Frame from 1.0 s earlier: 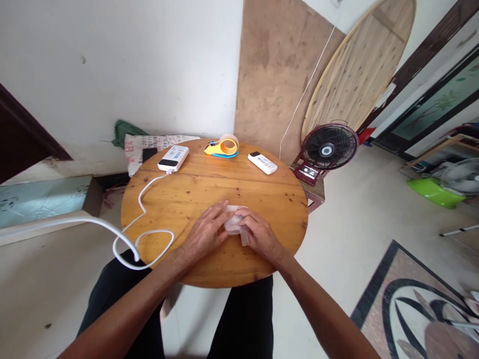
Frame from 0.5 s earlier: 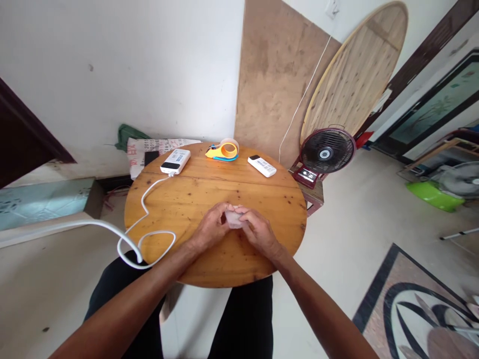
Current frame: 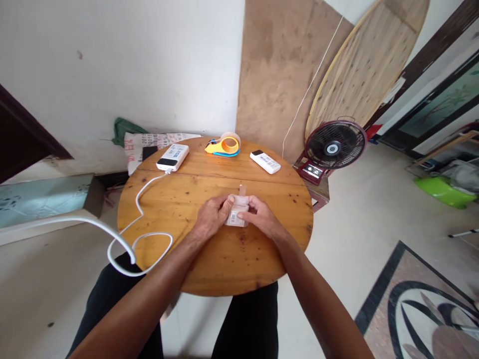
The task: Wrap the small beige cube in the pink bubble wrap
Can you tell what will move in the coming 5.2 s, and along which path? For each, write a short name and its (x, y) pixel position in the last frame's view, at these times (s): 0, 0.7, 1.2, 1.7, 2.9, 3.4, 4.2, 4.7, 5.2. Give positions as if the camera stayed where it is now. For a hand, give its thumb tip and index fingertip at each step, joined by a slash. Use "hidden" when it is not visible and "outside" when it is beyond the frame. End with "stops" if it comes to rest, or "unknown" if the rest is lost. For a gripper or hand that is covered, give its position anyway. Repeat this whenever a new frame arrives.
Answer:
right hand: (238, 215)/(239, 205) (240, 211)/(237, 203) (240, 211)/(237, 208) (240, 211)/(237, 207) (233, 219)/(232, 207) (233, 218)/(233, 210) stops

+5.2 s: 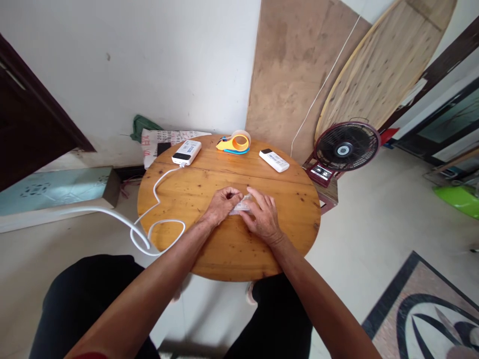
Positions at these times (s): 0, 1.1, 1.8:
left hand: (245, 195)/(241, 198) (235, 190)/(235, 187) (241, 194)/(237, 188)
right hand: (241, 211)/(242, 204) (247, 209)/(249, 193) (246, 209)/(250, 189)

